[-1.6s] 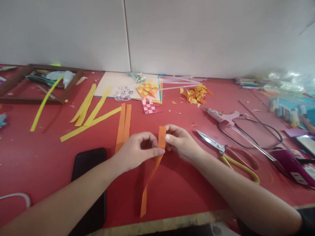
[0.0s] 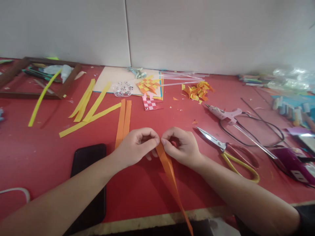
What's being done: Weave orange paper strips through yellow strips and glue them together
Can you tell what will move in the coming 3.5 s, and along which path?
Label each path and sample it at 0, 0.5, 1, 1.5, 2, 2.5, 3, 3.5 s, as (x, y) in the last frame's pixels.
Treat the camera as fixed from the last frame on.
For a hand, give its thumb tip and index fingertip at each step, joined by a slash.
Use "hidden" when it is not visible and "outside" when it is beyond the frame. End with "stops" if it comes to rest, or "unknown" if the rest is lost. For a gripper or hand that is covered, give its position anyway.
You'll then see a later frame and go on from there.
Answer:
folded orange paper strip: (170, 176) (170, 176) (167, 178) (169, 175) (165, 172) (168, 174) (159, 164) (161, 168)
left hand: (160, 140)/(159, 145) (161, 139)/(159, 145) (160, 139)/(159, 146) (158, 134)/(157, 141) (160, 137)/(154, 144) (156, 132)/(152, 141) (161, 140)/(157, 146) (160, 136)/(156, 143)

